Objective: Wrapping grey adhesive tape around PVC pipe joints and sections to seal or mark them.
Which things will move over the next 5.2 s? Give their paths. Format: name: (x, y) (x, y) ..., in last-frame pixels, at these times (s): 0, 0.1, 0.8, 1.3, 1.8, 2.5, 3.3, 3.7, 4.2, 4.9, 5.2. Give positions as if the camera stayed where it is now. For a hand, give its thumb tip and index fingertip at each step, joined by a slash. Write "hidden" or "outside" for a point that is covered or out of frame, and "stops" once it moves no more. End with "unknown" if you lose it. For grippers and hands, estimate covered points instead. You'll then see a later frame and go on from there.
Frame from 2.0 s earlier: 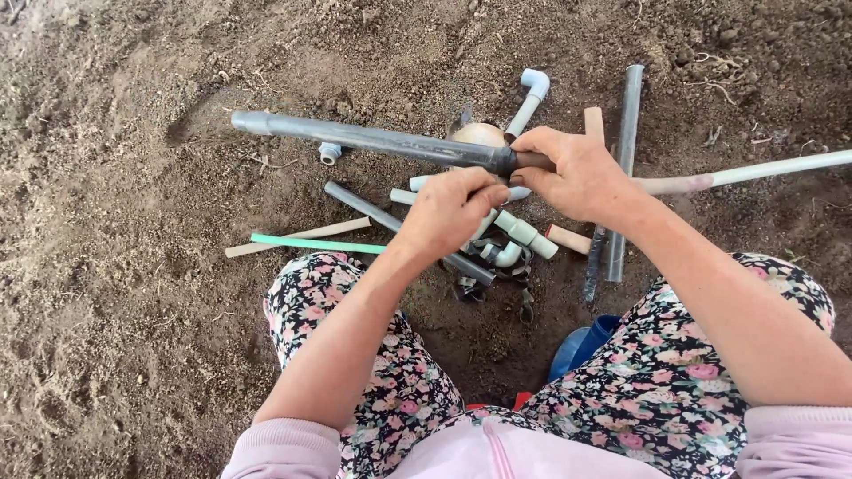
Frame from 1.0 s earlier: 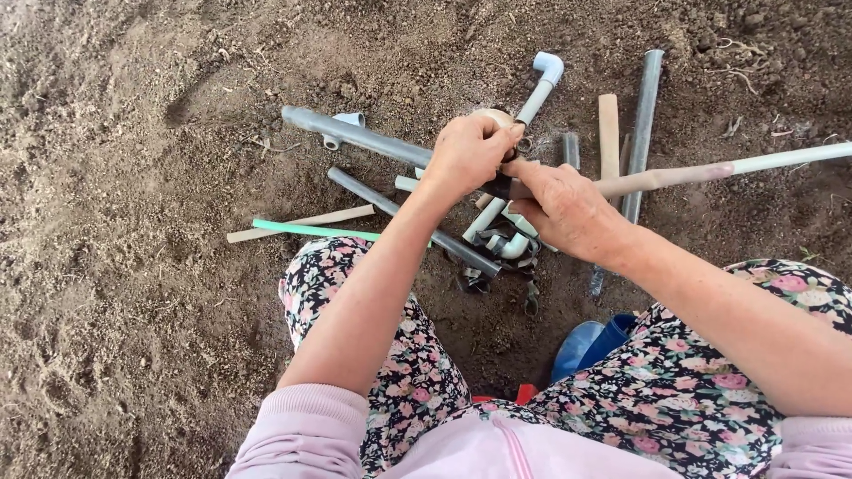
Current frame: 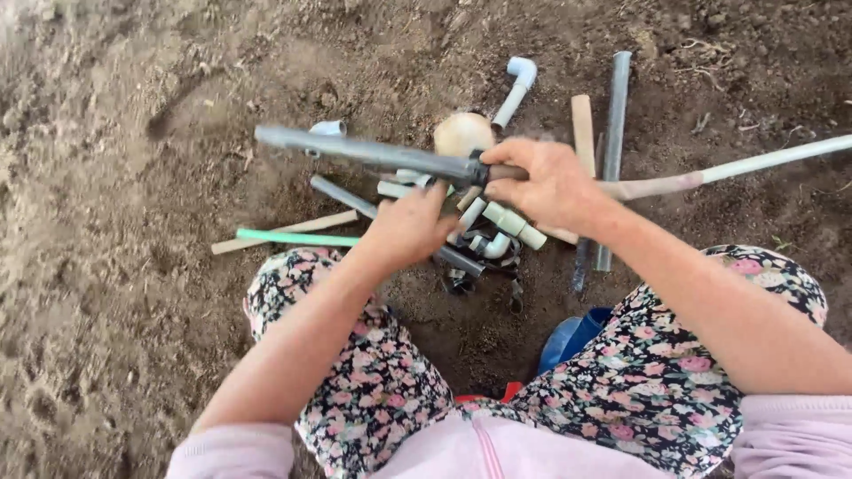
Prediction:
grey PVC pipe joined to a long whitish pipe: (453, 168) (458, 150) (466, 140) (469, 150) (469, 134) (461, 158) (493, 195) (449, 197) (494, 198) (459, 184) (455, 186)
black rubbery tape strip: (473, 176) (484, 161) (501, 149) (499, 158) (501, 149) (491, 165) (473, 188) (464, 198) (486, 196) stops
left hand: (470, 209)/(446, 203) (485, 194)/(460, 167) (507, 170)/(498, 123) (502, 173)/(501, 158) (504, 167)/(507, 174) (496, 167)/(498, 192) (475, 147)/(478, 165) (450, 179)/(446, 164) (472, 188)/(466, 199) (492, 204)/(492, 203) (495, 195)/(499, 201)
right hand: (495, 187)/(484, 157) (501, 177)/(493, 144) (521, 168)/(502, 127) (521, 183)/(514, 150) (507, 162)/(509, 156) (495, 188)/(513, 173) (472, 213)/(486, 194) (477, 220)/(475, 193) (485, 213)/(481, 192) (487, 198)/(490, 179) (487, 198)/(489, 180)

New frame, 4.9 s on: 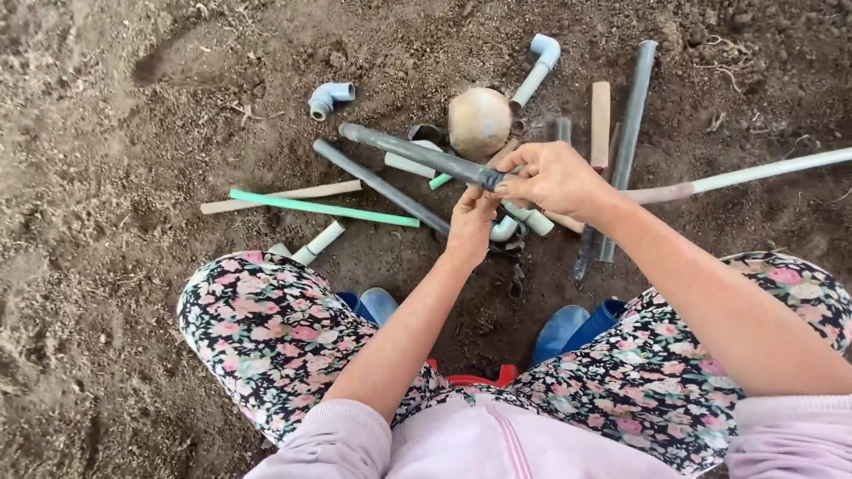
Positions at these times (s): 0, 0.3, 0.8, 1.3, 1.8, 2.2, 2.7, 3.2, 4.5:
grey PVC pipe joined to a long whitish pipe: (469, 172) (463, 174) (483, 181) (479, 175) (459, 194) (454, 194) (454, 197) (467, 221) (448, 201)
black rubbery tape strip: (489, 182) (487, 185) (505, 193) (496, 181) (480, 202) (473, 202) (472, 203) hidden (487, 213)
left hand: (494, 195)/(495, 194) (498, 186)/(502, 192) (500, 203)/(504, 210) (497, 180)/(492, 199) (472, 208)/(476, 217) (470, 214)/(473, 221) (465, 197)/(465, 218) (466, 170)/(469, 150) (489, 226)/(481, 221)
right hand: (498, 190)/(501, 169) (497, 189)/(499, 170) (513, 200)/(515, 186) (506, 192)/(501, 189) (489, 204)/(488, 191) (487, 203)/(488, 195) (475, 212)/(474, 196) (479, 207)/(491, 222) (477, 187)/(485, 214)

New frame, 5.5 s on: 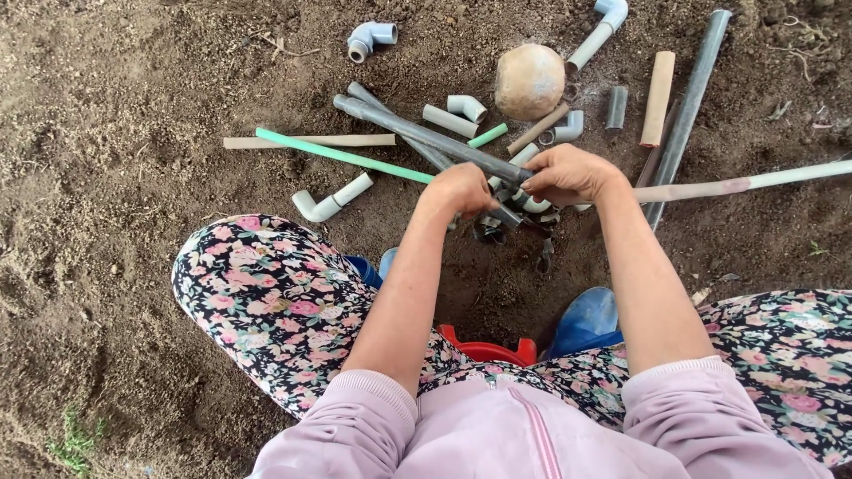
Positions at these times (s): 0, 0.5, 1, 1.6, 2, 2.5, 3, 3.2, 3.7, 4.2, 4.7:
grey PVC pipe joined to a long whitish pipe: (495, 165) (495, 164) (499, 166) (512, 172) (508, 181) (500, 185) (503, 188) (497, 182) (495, 176) (502, 174) (507, 161)
black rubbery tape strip: (510, 186) (518, 185) (519, 189) (528, 187) (522, 188) (518, 173) (518, 197) (518, 198) (514, 192) (521, 189) (520, 183)
left hand: (493, 205)/(489, 205) (518, 196)/(511, 188) (522, 202)/(519, 207) (526, 180)/(518, 194) (532, 158)/(528, 160) (495, 123)/(493, 108) (494, 202)/(493, 213) (496, 203)/(486, 203) (510, 191)/(500, 183) (524, 206)/(517, 194) (526, 206)/(521, 205)
right hand: (526, 191)/(519, 176) (525, 179)/(528, 180) (525, 179)/(528, 174) (535, 195)/(536, 175) (521, 185)/(528, 197) (524, 180)/(522, 195) (519, 182)/(524, 202) (524, 177)/(530, 194) (521, 170)/(518, 181) (514, 157)/(523, 181) (524, 180)/(532, 173)

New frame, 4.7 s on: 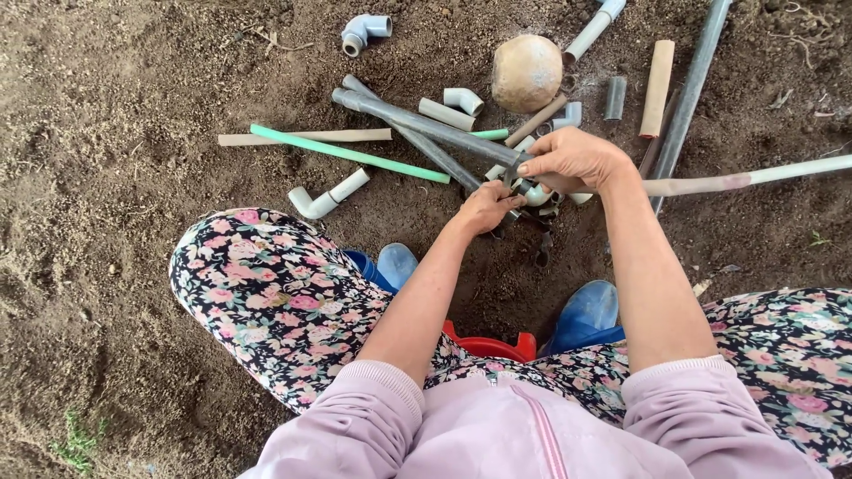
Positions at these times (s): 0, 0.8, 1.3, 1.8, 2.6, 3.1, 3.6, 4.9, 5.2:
black rubbery tape strip: (515, 176) (523, 196) (521, 164) (514, 166) (521, 180) (513, 189) stops
left hand: (522, 198)/(517, 198) (538, 204)/(535, 210) (531, 132)/(530, 150) (530, 121)/(528, 139) (529, 170)/(520, 182) (486, 230)/(479, 206) (518, 209)/(508, 201) (506, 197)/(502, 195) (524, 205)/(525, 210)
right hand: (518, 172)/(526, 165) (527, 169)/(529, 155) (530, 169)/(533, 158) (514, 164)/(522, 174) (528, 192)/(527, 186) (522, 191)/(524, 182) (529, 188)/(527, 178) stops

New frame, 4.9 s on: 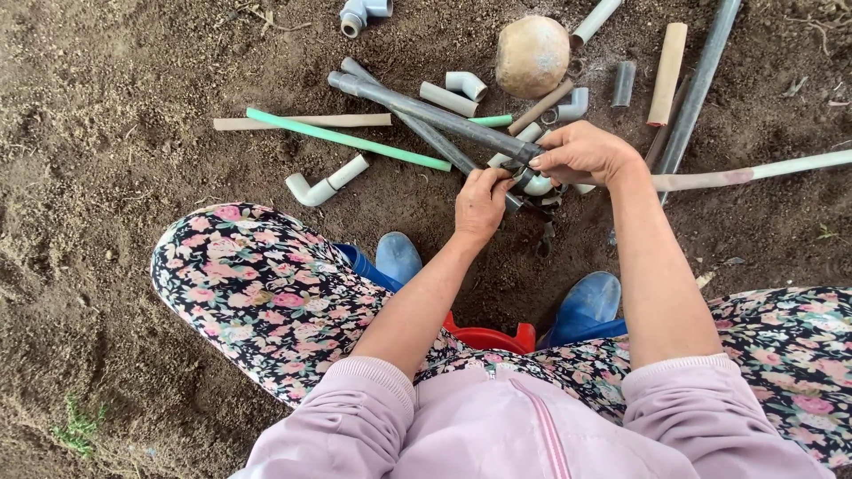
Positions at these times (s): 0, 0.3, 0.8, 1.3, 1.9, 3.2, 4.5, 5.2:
black rubbery tape strip: (523, 170) (523, 172) (521, 170) (516, 157) (512, 152) (516, 157) (516, 158) (520, 163)
left hand: (511, 180)/(508, 178) (530, 189)/(531, 194) (532, 147)/(522, 165) (526, 123)/(521, 138) (532, 90)/(525, 90) (519, 172)/(516, 174) (510, 164)/(495, 153) (515, 177)/(517, 189)
right hand: (535, 165)/(536, 155) (534, 167)/(533, 155) (528, 167)/(530, 160) (515, 177)/(523, 165) (522, 174)/(524, 147) (532, 170)/(524, 144) (536, 163)/(530, 134) (537, 165)/(532, 137)

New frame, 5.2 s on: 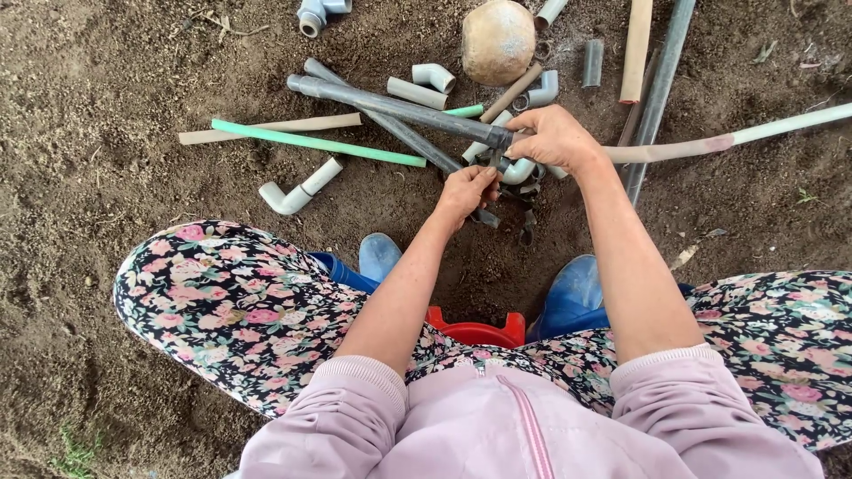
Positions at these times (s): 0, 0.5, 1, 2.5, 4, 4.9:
grey PVC pipe joined to a long whitish pipe: (477, 130) (475, 127) (473, 139) (461, 159) (473, 127) (459, 142)
black rubbery tape strip: (498, 153) (490, 167) (495, 139) (481, 172) (492, 140) (486, 152)
left hand: (494, 168)/(497, 179) (503, 137)/(500, 158) (505, 108)/(504, 130) (491, 180)/(480, 169) (486, 166)/(482, 171) (480, 139)/(481, 154)
right hand: (513, 155)/(506, 126) (503, 156)/(496, 131) (496, 150)/(494, 143) (490, 141)/(490, 161) (504, 147)/(507, 129) (486, 164)/(483, 138)

